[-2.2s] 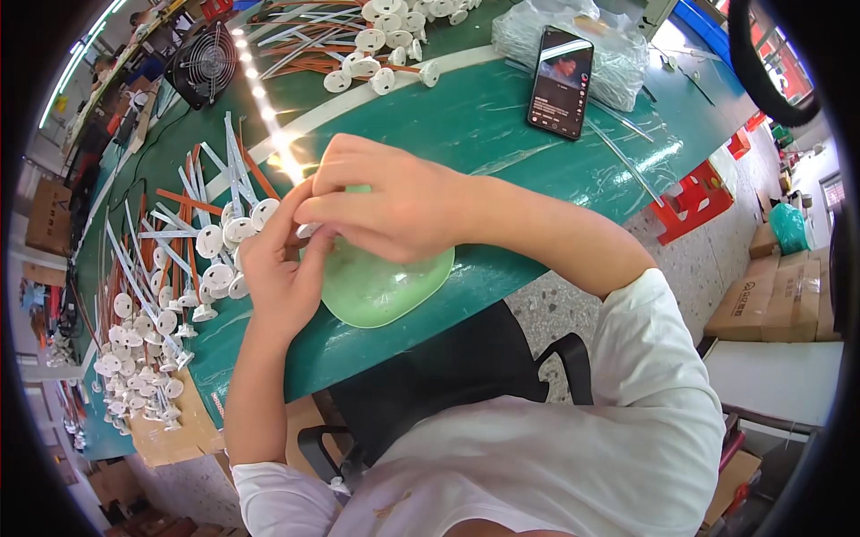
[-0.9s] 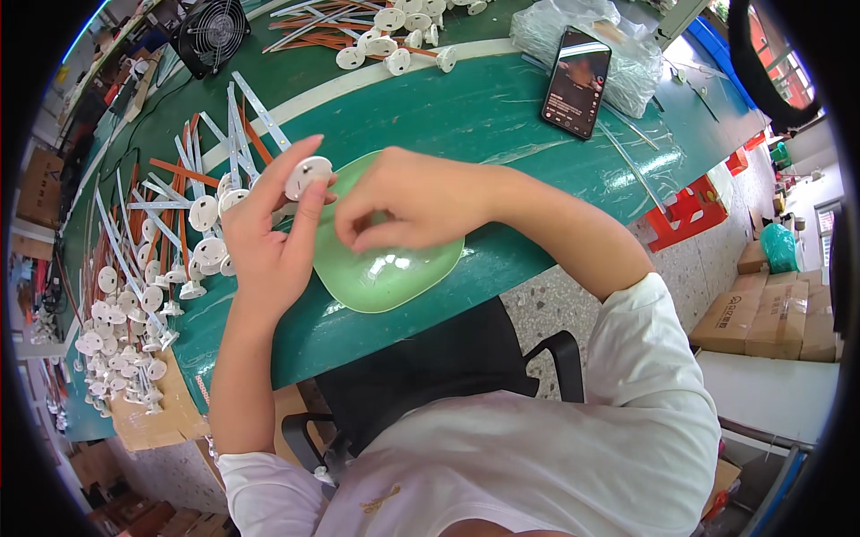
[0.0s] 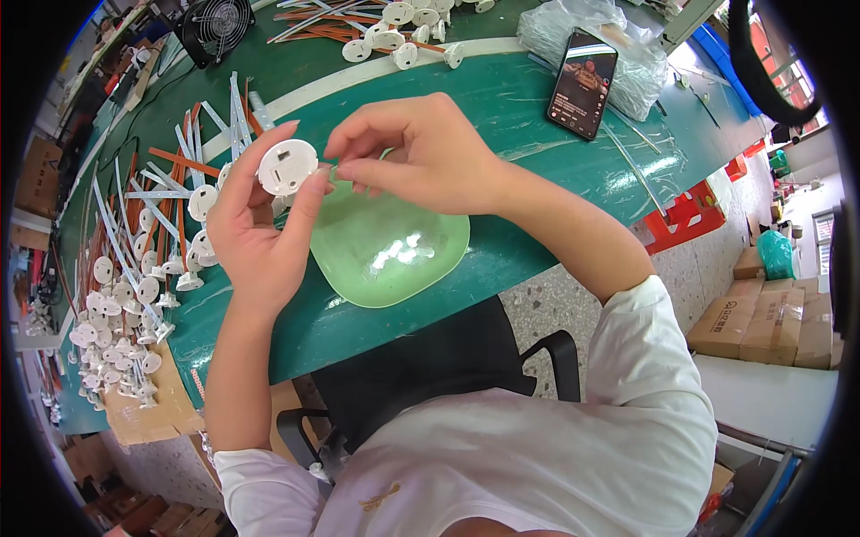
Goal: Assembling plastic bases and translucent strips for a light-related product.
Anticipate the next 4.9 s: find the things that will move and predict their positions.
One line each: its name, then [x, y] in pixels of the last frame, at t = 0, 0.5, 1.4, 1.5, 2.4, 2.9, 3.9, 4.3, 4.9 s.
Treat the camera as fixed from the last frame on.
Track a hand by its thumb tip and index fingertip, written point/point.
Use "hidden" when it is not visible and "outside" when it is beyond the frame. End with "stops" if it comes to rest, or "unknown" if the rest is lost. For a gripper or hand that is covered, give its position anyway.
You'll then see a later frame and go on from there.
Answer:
LED strip with round white base: [286, 165] [284, 163] [262, 169] [265, 169] [318, 163] [256, 142] [266, 76] stops
LED strip with round white base: [404, 54] [404, 54] [404, 54] [404, 54] [404, 54] [404, 54] [343, 100] [283, 180] [339, 55]
left hand: [321, 176]/[297, 125] [325, 180]/[298, 126] [307, 178]/[274, 132] [308, 179]/[275, 130] [317, 189]/[309, 130] [277, 160]/[263, 117] [294, 170]/[277, 115] [335, 239]/[329, 166] [260, 97]/[247, 63]
right hand: [351, 171]/[339, 162] [349, 184]/[341, 170] [336, 180]/[332, 177] [336, 179]/[335, 176] [351, 179]/[345, 176] [350, 150]/[346, 126] [343, 136]/[341, 93] [310, 271]/[311, 247] [351, 114]/[362, 91]

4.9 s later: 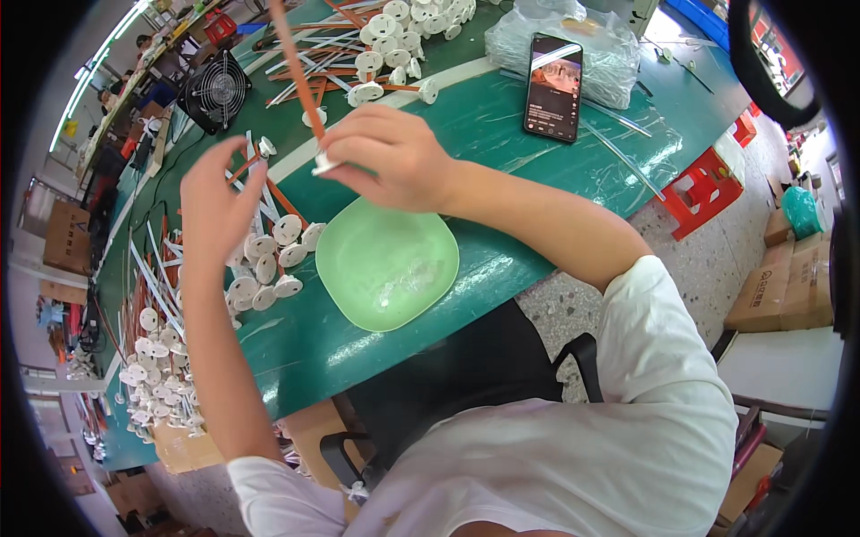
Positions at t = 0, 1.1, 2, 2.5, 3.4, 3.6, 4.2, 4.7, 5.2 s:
LED strip with round white base: [314, 124] [315, 132] [315, 136] [313, 125] [296, 208] [312, 228] [299, 223] [295, 209] [285, 206]
bunch of LED strips with white bases: [269, 246] [251, 259] [250, 273] [225, 302] [219, 295] stops
left hand: [260, 167]/[243, 139] [208, 248]/[226, 207] [272, 223]/[258, 234] [249, 261]/[246, 256] [328, 241]/[321, 186] [332, 244]/[317, 193] [327, 230]/[316, 198] [326, 236]/[317, 201] [321, 228]/[315, 199]
right hand: [335, 173]/[335, 155] [329, 174]/[334, 160] [325, 192]/[332, 173] [322, 180]/[328, 163] [328, 236]/[321, 222] [330, 236]/[325, 224] [327, 228]/[321, 221] [325, 237]/[321, 220] [326, 227]/[344, 201]

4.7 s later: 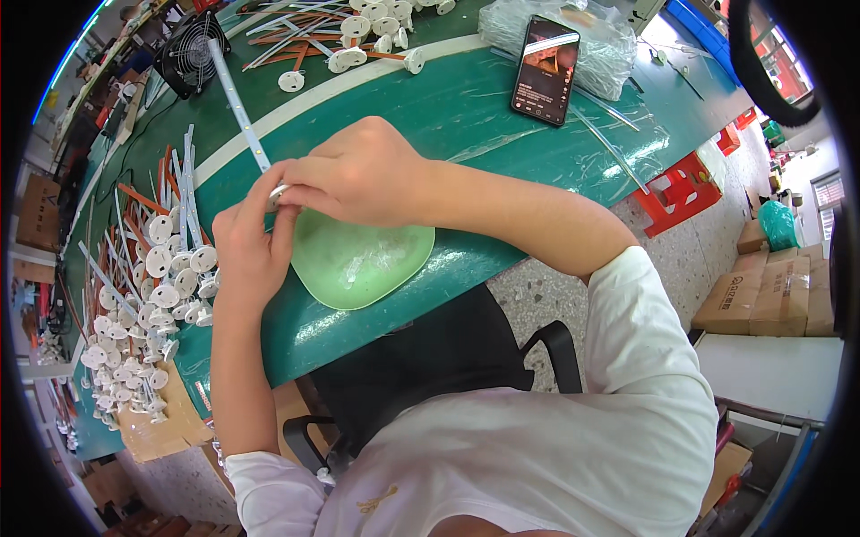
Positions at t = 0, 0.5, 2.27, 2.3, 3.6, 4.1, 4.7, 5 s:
LED strip with round white base: [266, 168] [256, 164] [243, 186] [241, 187] [265, 171] [264, 168] [269, 162] [278, 158]
left hand: [297, 200]/[290, 162] [292, 192]/[288, 159] [283, 187]/[263, 160] [284, 187]/[265, 160] [269, 191]/[260, 132] [270, 190]/[256, 138] [275, 182]/[263, 127] [284, 182]/[272, 126]
right hand: [296, 201]/[293, 182] [297, 190]/[320, 163] [305, 193]/[299, 183] [306, 193]/[297, 183] [300, 179]/[295, 177] [295, 181]/[291, 177] [311, 164]/[300, 163] [311, 166]/[301, 163]

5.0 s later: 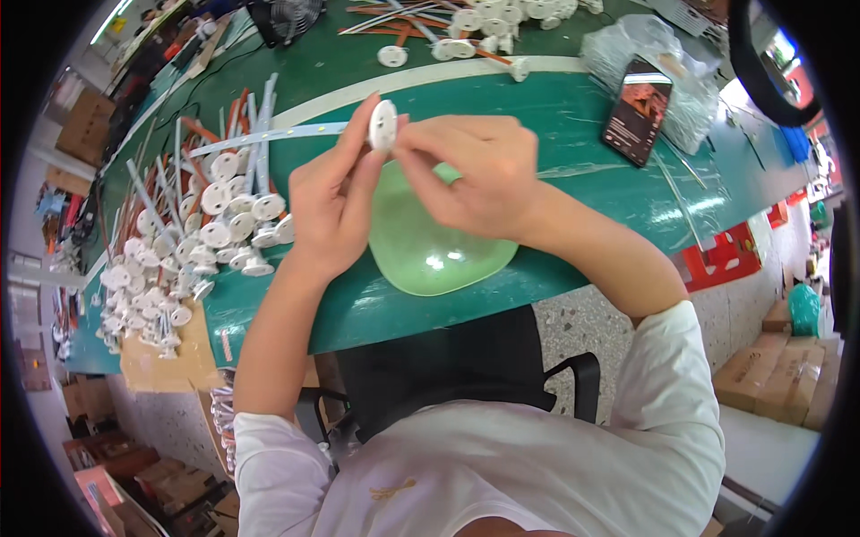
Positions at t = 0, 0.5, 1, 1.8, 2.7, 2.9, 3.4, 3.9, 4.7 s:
LED strip with round white base: [378, 126] [366, 134] [356, 137] hidden hidden hidden hidden hidden [319, 211]
left hand: [377, 153]/[379, 93] [364, 158]/[365, 104] [362, 153]/[357, 104] [335, 191]/[297, 206] [397, 206]/[361, 220] [395, 210]/[345, 231] [405, 191]/[377, 205] [413, 223]/[376, 240] [431, 327]/[382, 300]
right hand: [412, 143]/[405, 137] [401, 153]/[405, 149] [391, 171]/[378, 159] [408, 135]/[399, 127] [402, 224]/[433, 214] [399, 214]/[428, 211] [407, 207]/[437, 199] [418, 223]/[444, 208] [403, 267]/[445, 263]

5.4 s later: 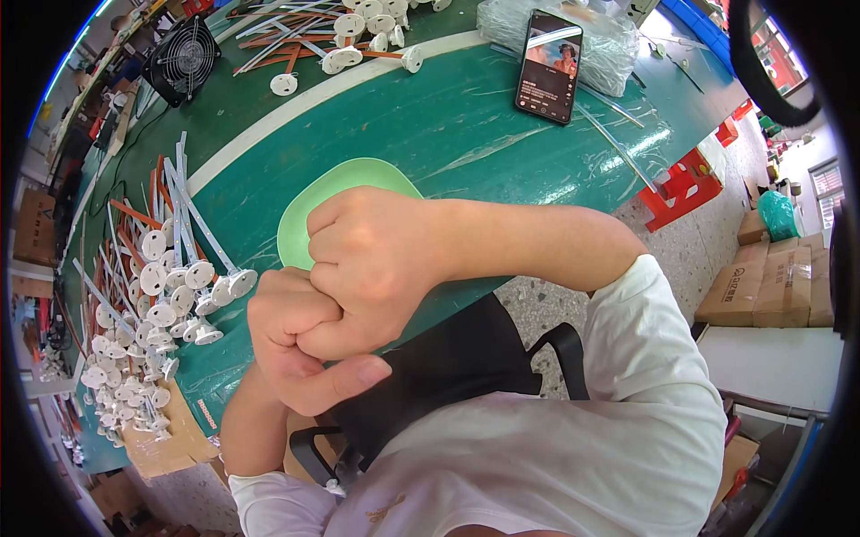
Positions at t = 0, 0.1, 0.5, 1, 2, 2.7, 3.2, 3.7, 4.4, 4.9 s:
left hand: [392, 366]/[330, 351] [386, 355]/[325, 347] [337, 329]/[307, 339] [326, 309]/[287, 322] [297, 242]/[277, 285] [298, 259]/[283, 291] [281, 276]/[289, 300] [303, 263]/[286, 291] [300, 261]/[289, 284] [260, 248]/[265, 236]
right hand: [329, 306]/[373, 289] [327, 307]/[370, 285] [323, 306]/[353, 285] [323, 282]/[291, 321] [333, 273]/[334, 262] [327, 289]/[314, 279] [322, 284]/[306, 289] [340, 280]/[319, 278] [343, 301]/[306, 289] [299, 220]/[308, 152]

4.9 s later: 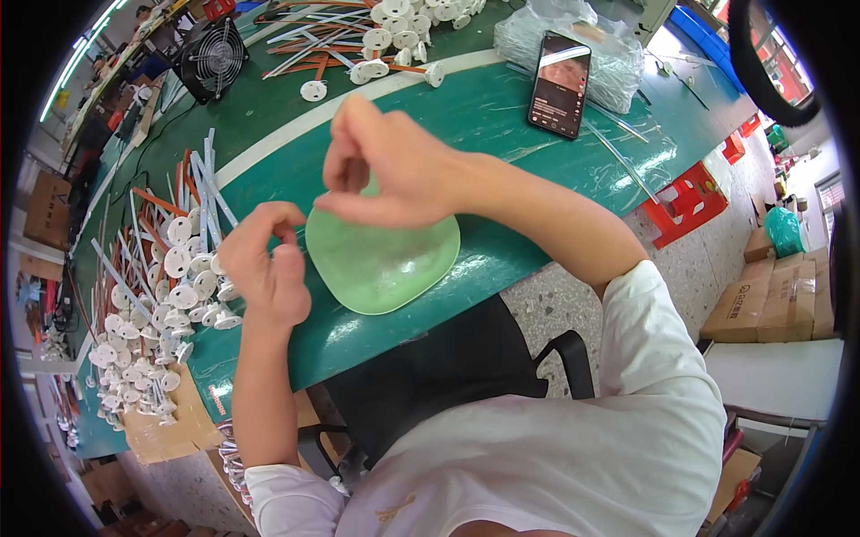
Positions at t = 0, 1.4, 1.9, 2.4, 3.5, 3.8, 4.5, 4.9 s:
LED strip with round white base: [314, 89] [284, 222] [290, 206] [282, 193] [307, 201] [308, 200] [287, 209] [267, 205]
left hand: [299, 233]/[298, 226] [332, 225]/[286, 158] [319, 220]/[313, 169] [313, 213]/[298, 177] [327, 204]/[330, 183] [334, 208]/[333, 182] [329, 215]/[302, 180] [310, 207]/[284, 176]
right hand: [333, 213]/[346, 152] [306, 229]/[291, 193] [329, 222]/[334, 212] [326, 208]/[313, 193] [405, 280]/[386, 280] [379, 259]/[378, 258] [347, 213]/[334, 191] [336, 207]/[323, 186]

